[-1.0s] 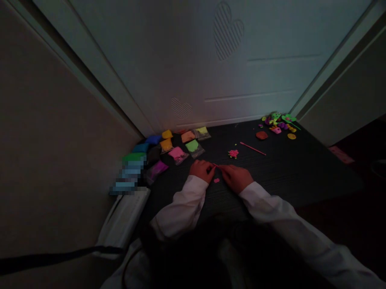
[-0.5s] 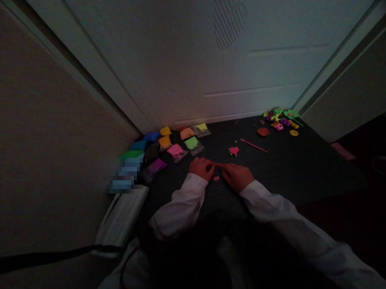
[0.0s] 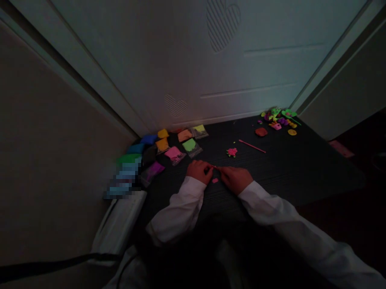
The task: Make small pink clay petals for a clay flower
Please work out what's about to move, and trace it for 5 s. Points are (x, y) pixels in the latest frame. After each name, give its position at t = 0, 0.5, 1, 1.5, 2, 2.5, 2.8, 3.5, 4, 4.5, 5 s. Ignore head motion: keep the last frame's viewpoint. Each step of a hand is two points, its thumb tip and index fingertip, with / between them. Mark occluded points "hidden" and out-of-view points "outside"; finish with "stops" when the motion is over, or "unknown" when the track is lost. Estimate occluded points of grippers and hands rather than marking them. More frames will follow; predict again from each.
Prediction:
pink plastic clay knife: (222, 169) (223, 162) (252, 160) (257, 166) (257, 166) hidden hidden hidden hidden hidden hidden
tiny pink clay petal piece: hidden (215, 165) (215, 165) (215, 165) (220, 162) (226, 157) (228, 156) hidden hidden hidden hidden
left hand: (212, 168)/(211, 168) (207, 167)/(207, 167) (207, 168)/(208, 165) (199, 164)/(203, 161) stops
right hand: (221, 173)/(217, 167) (227, 169)/(221, 161) (255, 164)/(252, 157) (216, 167)/(213, 165) (222, 162)/(222, 162) (231, 155)/(227, 156) (233, 156)/(233, 154) (237, 149)/(235, 153) (237, 150)/(235, 155) (236, 152)/(232, 155) (233, 154)/(230, 159)

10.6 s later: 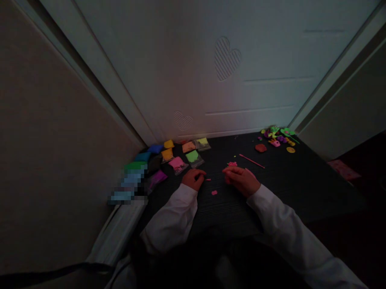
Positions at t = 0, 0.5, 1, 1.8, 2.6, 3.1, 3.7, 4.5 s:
tiny pink clay petal piece: (224, 171) (226, 169) (225, 168) (225, 167) (220, 182) stops
right hand: (229, 173)/(224, 172) (229, 173)/(226, 170) (230, 170)/(229, 172) (230, 171)/(226, 168) (222, 183)/(219, 180) (223, 185)/(219, 178) (227, 187)/(221, 182) (227, 187)/(222, 182)

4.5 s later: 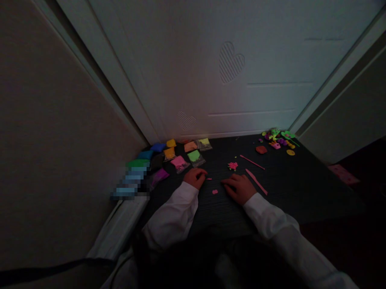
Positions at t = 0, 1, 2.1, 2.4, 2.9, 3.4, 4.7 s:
left hand: (204, 175)/(207, 174) (210, 179)/(210, 176) (207, 177)/(209, 175) stops

